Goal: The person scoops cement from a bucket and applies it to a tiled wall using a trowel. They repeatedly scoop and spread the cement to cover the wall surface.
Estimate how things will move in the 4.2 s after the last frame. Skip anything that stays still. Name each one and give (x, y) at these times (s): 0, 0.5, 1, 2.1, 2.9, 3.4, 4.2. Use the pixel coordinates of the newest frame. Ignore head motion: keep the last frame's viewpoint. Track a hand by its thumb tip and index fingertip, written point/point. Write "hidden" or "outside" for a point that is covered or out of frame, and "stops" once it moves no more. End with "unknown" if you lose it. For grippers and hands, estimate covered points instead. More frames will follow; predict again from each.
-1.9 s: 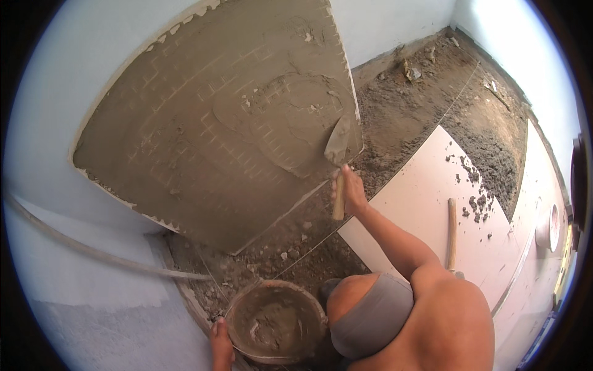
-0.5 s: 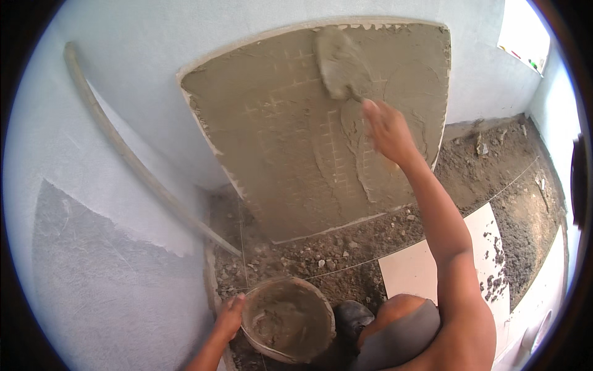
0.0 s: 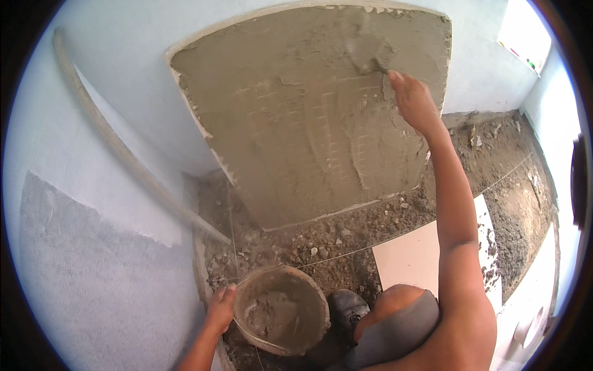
steel trowel with wooden handle: (372, 58) (340, 178) (327, 254) (301, 294) (318, 142) (340, 259) (333, 300)
round cement-coated bucket: (281, 311) (281, 314) (278, 313) (282, 312) (281, 311) (287, 312) (276, 328)
left hand: (232, 287)/(236, 289) (234, 292)/(229, 294) (232, 285)/(232, 292) (235, 287)/(239, 291) (236, 288)/(231, 291) (253, 312)/(254, 307) (216, 311)/(227, 323)
right hand: (390, 75)/(395, 82) (366, 197)/(369, 206) (354, 259)/(350, 246) (322, 292)/(318, 284) (343, 168)/(346, 164) (369, 267)/(371, 258) (351, 300)/(352, 300)

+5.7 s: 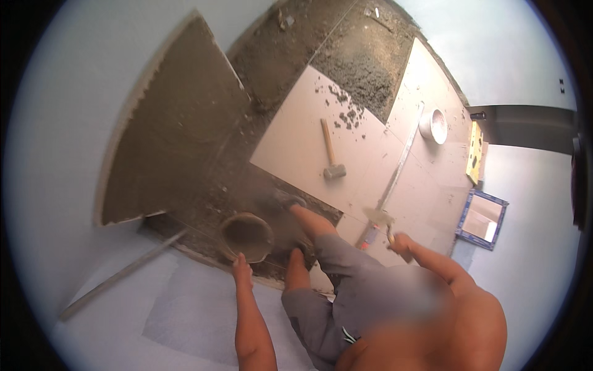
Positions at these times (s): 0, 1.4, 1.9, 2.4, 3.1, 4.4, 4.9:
steel trowel with wooden handle: (385, 224) (379, 85) (408, 66) (429, 54) hidden hidden outside
left hand: (239, 255)/(245, 257) (241, 88)/(233, 104) (281, 22)/(281, 27) outside outside outside outside
right hand: (387, 248)/(393, 249) (368, 112)/(370, 111) (396, 69)/(395, 72) (424, 46)/(423, 48) (422, 37)/(421, 40) (427, 19)/(426, 25) outside

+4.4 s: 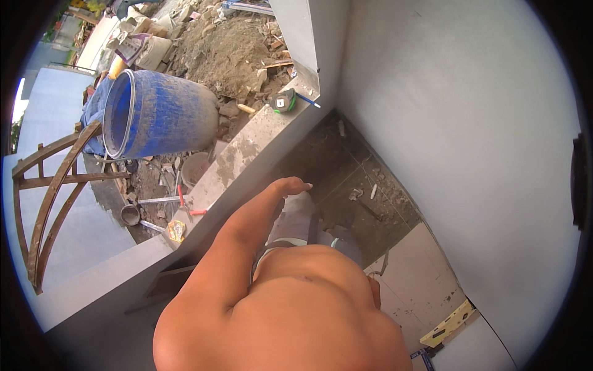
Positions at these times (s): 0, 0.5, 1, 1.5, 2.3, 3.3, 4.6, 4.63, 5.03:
steel trowel with wooden handle: hidden (380, 199) (262, 126) (210, 120) (220, 126) (279, 198) (247, 241) (249, 243) (269, 181)
left hand: (312, 187)/(303, 191) (295, 211)/(289, 211) (260, 188)/(262, 193) (280, 226)/(283, 230) (294, 213)/(299, 216) (333, 256)/(337, 255) (337, 255)/(346, 246) stops
right hand: (363, 278)/(364, 277) (381, 227)/(385, 219) (285, 153)/(291, 143) (239, 135)/(242, 128) (253, 135)/(253, 129) (312, 196)/(305, 189) (266, 227)/(259, 222) (268, 230)/(261, 225) (294, 178)/(292, 170)

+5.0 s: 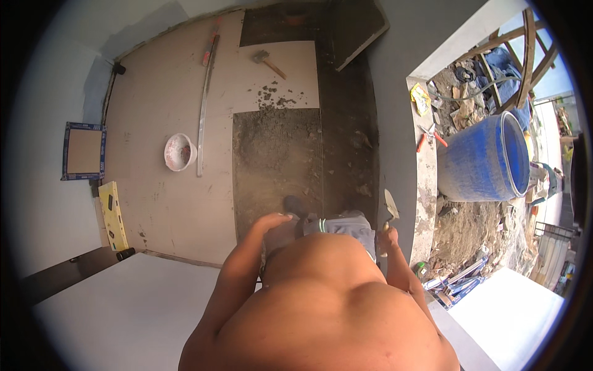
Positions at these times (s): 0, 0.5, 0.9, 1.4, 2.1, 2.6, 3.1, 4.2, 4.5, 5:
steel trowel with wooden handle: (390, 211) (381, 198) (344, 122) (292, 107) (258, 112) (243, 108) (267, 108) (243, 112) (266, 111) (327, 109)
left hand: (290, 217)/(286, 218) (293, 212)/(282, 219) (308, 218)/(290, 220) (306, 211)/(286, 216) stops
right hand: (377, 232)/(381, 234) (374, 211)/(377, 215) (346, 130)/(352, 130) (298, 117)/(301, 116) (269, 115)/(273, 116) (254, 112)/(255, 112) (281, 118)/(280, 115) (253, 125)/(254, 122) (278, 123)/(276, 115) (335, 119)/(333, 112)

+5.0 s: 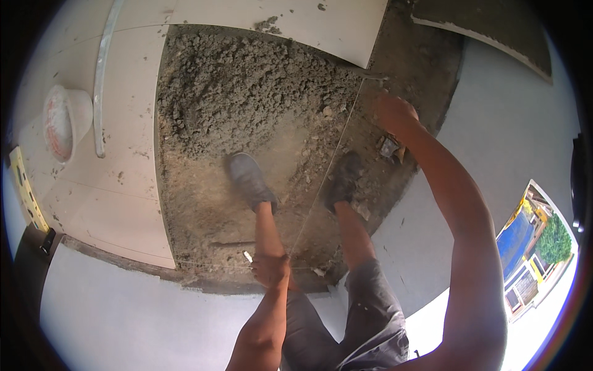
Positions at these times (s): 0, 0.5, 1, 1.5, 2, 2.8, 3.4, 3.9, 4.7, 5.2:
steel trowel with wooden handle: (378, 83) (333, 65) (259, 109) (248, 66) (238, 133) (227, 142) (277, 86) (276, 53) (275, 73) (252, 104)
right hand: (387, 115)/(385, 94) (327, 88)/(332, 98) (260, 112)/(268, 125) (262, 99)/(272, 97) (245, 141)/(258, 140) (246, 164)/(257, 157) (283, 123)/(296, 121) (281, 85)/(293, 89) (293, 106)/(304, 103) (256, 115)/(271, 118)

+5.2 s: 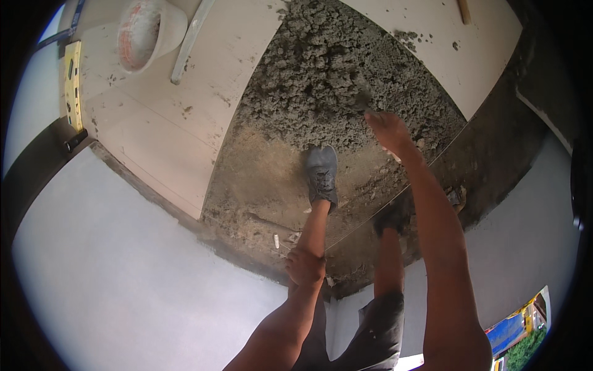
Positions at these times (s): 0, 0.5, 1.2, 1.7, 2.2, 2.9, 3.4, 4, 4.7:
steel trowel with wooden handle: (364, 104) (361, 9) outside (352, 17) (314, 47) (302, 102) (320, 120) (354, 99) (322, 9)
right hand: (366, 116)/(375, 125) (367, 39)/(380, 36) (363, 13)/(375, 16) (361, 50)/(369, 42) (327, 82)/(341, 81) (326, 133)/(326, 132) (337, 154)/(339, 151) (355, 129)/(352, 130) (324, 31)/(318, 44)

